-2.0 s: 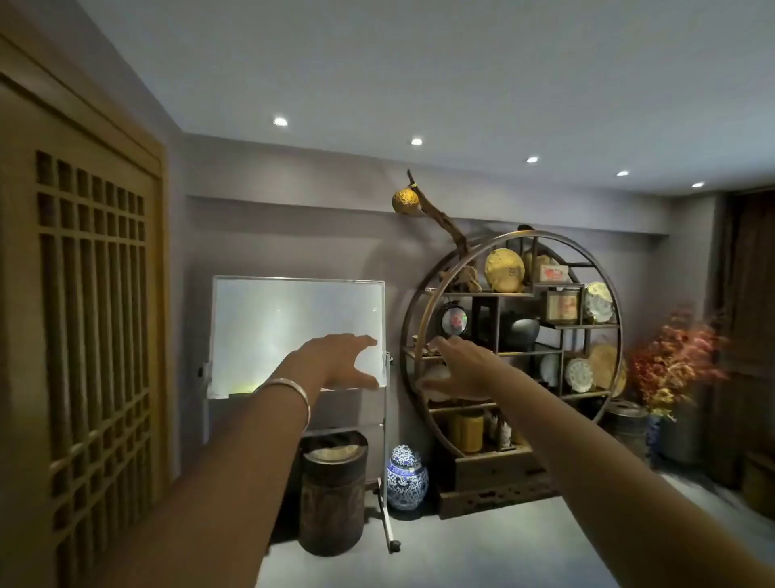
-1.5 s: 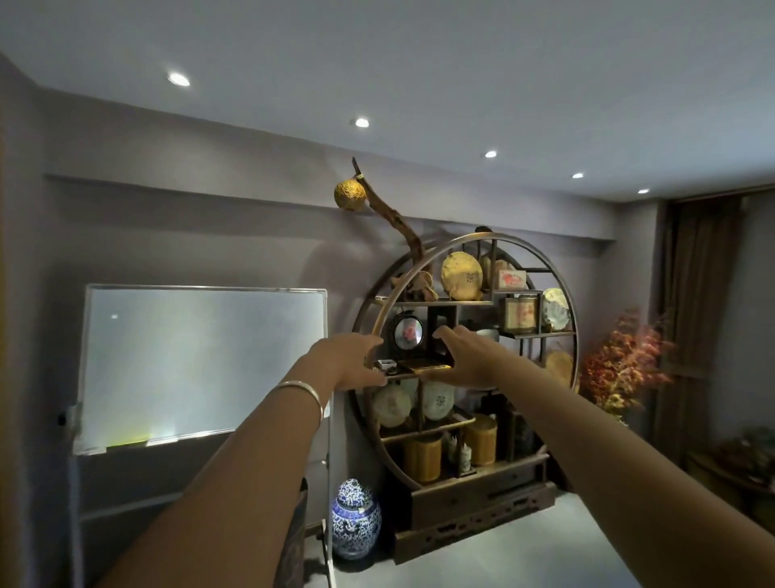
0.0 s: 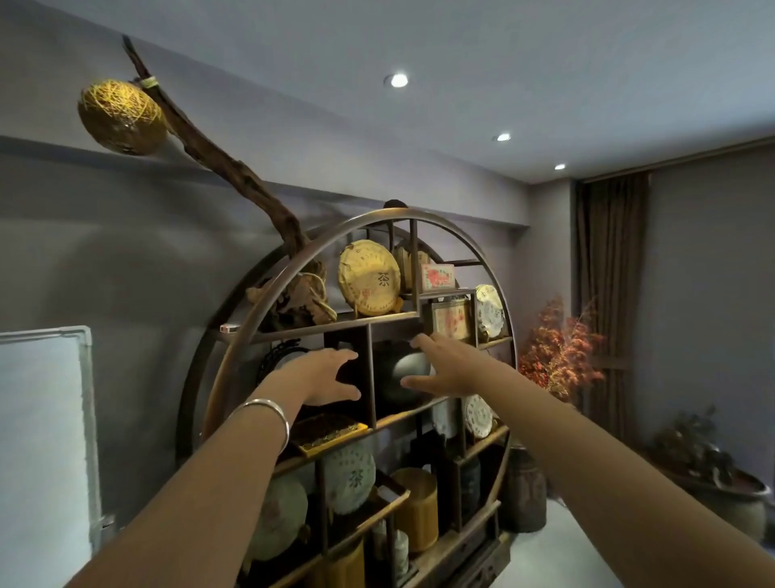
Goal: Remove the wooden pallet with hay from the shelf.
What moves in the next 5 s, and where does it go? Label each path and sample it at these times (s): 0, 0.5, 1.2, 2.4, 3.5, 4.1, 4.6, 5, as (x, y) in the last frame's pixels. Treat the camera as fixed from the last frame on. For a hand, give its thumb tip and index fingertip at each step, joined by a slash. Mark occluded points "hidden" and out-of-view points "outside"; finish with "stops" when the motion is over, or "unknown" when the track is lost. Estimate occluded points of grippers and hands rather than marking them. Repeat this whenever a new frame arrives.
square wooden tray: (325, 433) (325, 433) (325, 433) (329, 427) (332, 438) (348, 437) (428, 431) (563, 453)
pile of hay-like dried tea leaves: (327, 435) (327, 435) (327, 435) (328, 429) (331, 440) (347, 439) (428, 433) (564, 456)
left hand: (359, 393)/(356, 351) (365, 375)/(357, 351) (327, 380)/(321, 372) (306, 449)/(304, 448) (304, 455)/(311, 463) (316, 455)/(322, 463) (390, 440)/(397, 450) (508, 455)/(515, 467)
right hand: (401, 381)/(411, 343) (420, 361)/(417, 337) (372, 367)/(365, 359) (364, 423)/(366, 430) (363, 425)/(364, 443) (384, 428)/(385, 447) (468, 431)/(472, 455) (623, 471)/(613, 493)

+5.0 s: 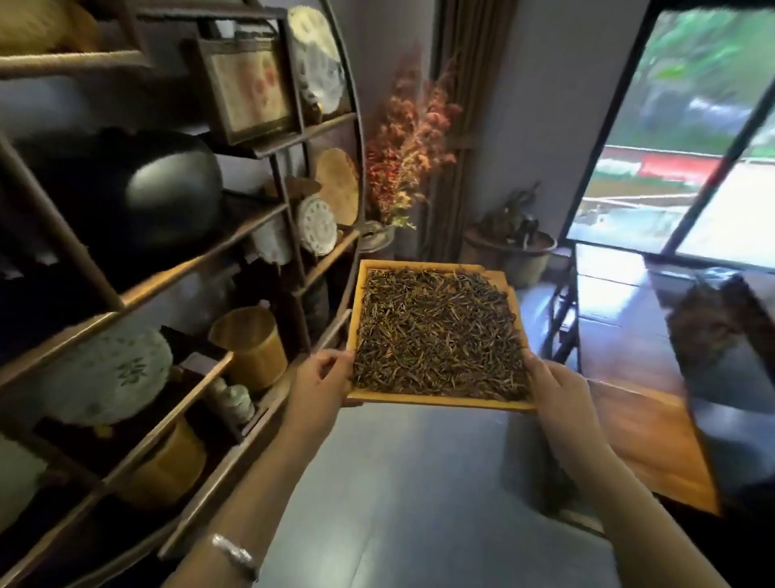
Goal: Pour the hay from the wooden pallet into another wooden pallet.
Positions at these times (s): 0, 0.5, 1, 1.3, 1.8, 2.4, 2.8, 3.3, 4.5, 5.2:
square wooden tray: (438, 335) outside outside outside hidden hidden hidden outside outside outside
pile of hay-like dried tea leaves: (438, 335) outside outside outside hidden hidden hidden outside outside outside
left hand: (348, 353)/(360, 369) (715, 468)/(723, 495) outside outside outside outside outside outside outside outside
right hand: (527, 348)/(509, 384) outside unknown

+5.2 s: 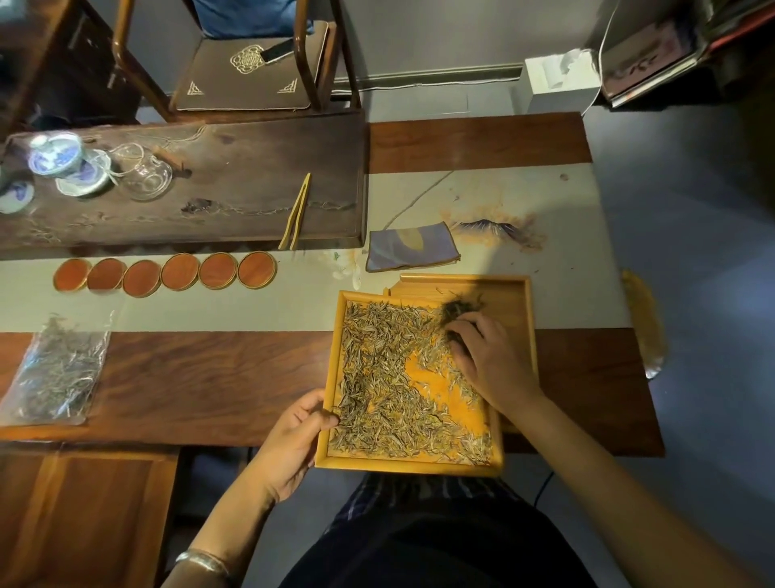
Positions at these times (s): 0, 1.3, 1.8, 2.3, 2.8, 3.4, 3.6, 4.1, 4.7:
square wooden tray: (411, 382) (415, 391) (418, 393) (417, 393) (412, 391) (416, 393) (414, 395) (410, 392) (404, 399)
pile of hay-like dried tea leaves: (397, 384) (422, 372) (429, 374) (441, 376) (447, 366) (472, 332) (471, 322) (475, 316) (474, 316)
left hand: (335, 424)/(353, 401) (350, 434)/(359, 407) (348, 434)/(360, 412) (345, 437)/(359, 413) (341, 433)/(351, 411) (347, 437)/(354, 412) (343, 435)/(356, 414) (343, 439)/(353, 414) (336, 443)/(347, 421)
right hand: (454, 347)/(450, 329) (380, 383)/(382, 357) (414, 367)/(419, 341) (446, 347)/(455, 330) (462, 325)/(470, 322) (439, 362)/(442, 342) (454, 345)/(458, 333) (444, 332)/(446, 320) (462, 344)/(462, 330)

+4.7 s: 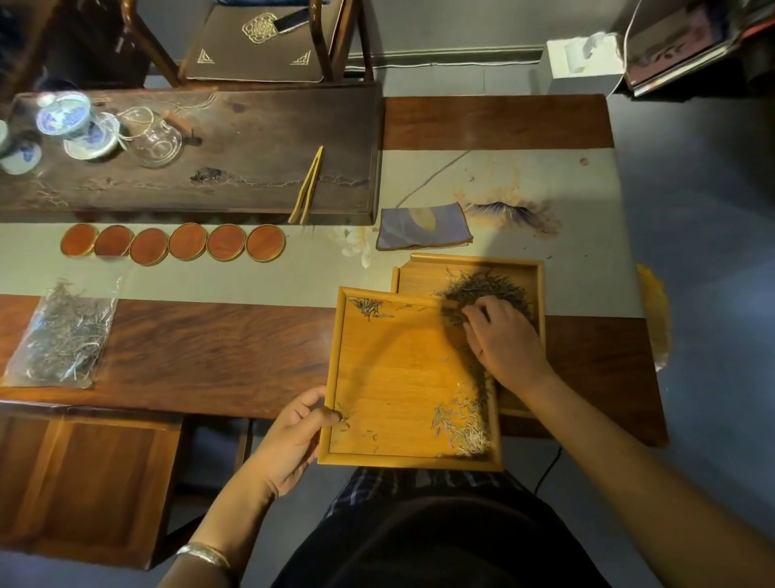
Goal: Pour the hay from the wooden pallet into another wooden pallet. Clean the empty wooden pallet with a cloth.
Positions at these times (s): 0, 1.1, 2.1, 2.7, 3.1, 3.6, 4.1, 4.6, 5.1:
square wooden tray: (411, 378) (412, 385) (400, 377) (404, 357) (403, 362) (415, 364) (448, 363) (447, 381) (444, 371)
pile of hay-like dried tea leaves: (484, 298) (482, 309) (515, 346) stops
folded grey-blue cloth: (423, 227) (423, 227) (423, 227) (407, 229) (402, 224) (436, 244) (384, 301) (409, 304) (427, 302)
left hand: (341, 418)/(352, 397) (336, 420)/(352, 398) (324, 414)/(338, 389) (324, 395)/(340, 371) (325, 397)/(341, 374) (344, 409)/(355, 385) (380, 413)/(391, 385) (375, 423)/(389, 395) (372, 417)/(381, 389)
right hand: (471, 326)/(471, 312) (464, 342)/(478, 304) (451, 247)/(454, 241) (407, 250)/(404, 213) (405, 229)/(408, 215) (428, 220)/(420, 225) (374, 304)/(380, 299) (402, 305)/(409, 293) (421, 299)/(427, 286)

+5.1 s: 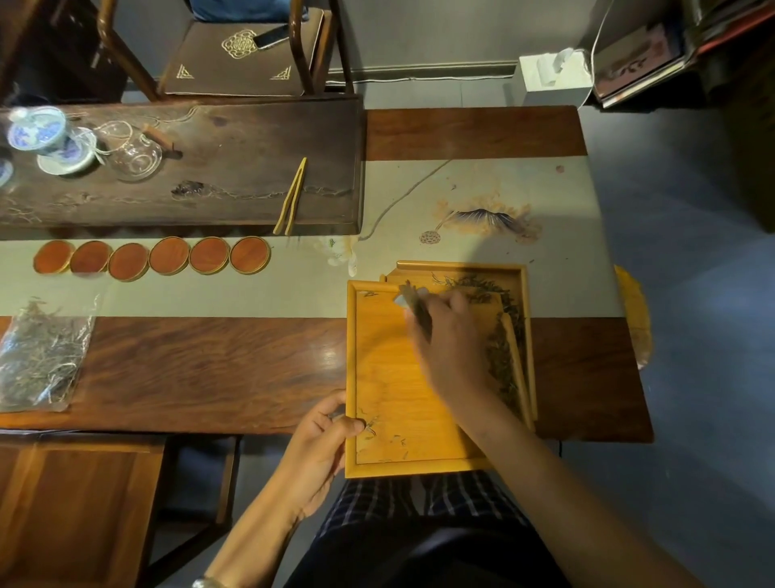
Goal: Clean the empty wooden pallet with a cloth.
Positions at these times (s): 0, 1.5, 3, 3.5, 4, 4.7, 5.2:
square wooden tray: (435, 377) (439, 377) (442, 379) (440, 367) (436, 361) (434, 360) (427, 357)
folded grey-blue cloth: (415, 308) (358, 318) (417, 304) (393, 337) (386, 396) (381, 427) (397, 394)
left hand: (364, 426)/(371, 398) (369, 425)/(379, 397) (372, 425)/(382, 396) (375, 410)/(381, 388) (358, 391)/(379, 374) (364, 382)/(378, 374) (353, 384)/(369, 374)
right hand: (409, 306)/(415, 293) (353, 328)/(358, 309) (413, 308)/(418, 296) (383, 344)/(383, 322) (379, 411)/(374, 390) (386, 452)/(381, 413) (387, 409)/(376, 384)

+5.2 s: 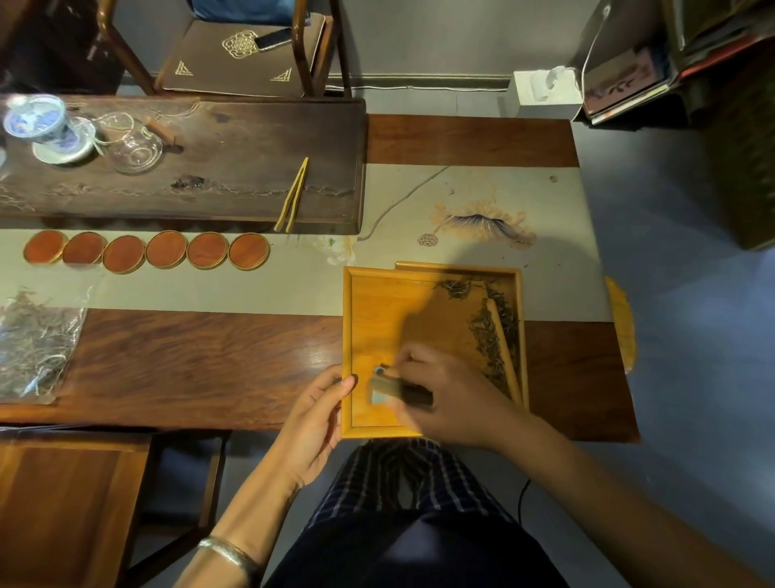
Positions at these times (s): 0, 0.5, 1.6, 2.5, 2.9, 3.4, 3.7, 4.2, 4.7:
pile of hay-like dried tea leaves: (490, 333) (490, 333) (490, 333) (485, 320) (485, 301) (497, 320) stops
folded grey-blue cloth: (397, 388) (381, 413) (424, 400) (492, 378) (479, 358) (423, 383) (448, 347) (389, 373) (389, 360)
left hand: (353, 378)/(369, 370) (351, 379)/(370, 370) (340, 374)/(358, 364) (330, 367)/(352, 365) (329, 369)/(351, 365) (337, 371)/(358, 367) stops
right hand: (388, 402)/(377, 378) (376, 429)/(377, 416) (419, 408)/(404, 394) (476, 384)/(460, 365) (462, 365)/(449, 342) (428, 397)/(416, 378) (443, 353)/(435, 330) (396, 390)/(389, 363) (392, 373)/(384, 357)

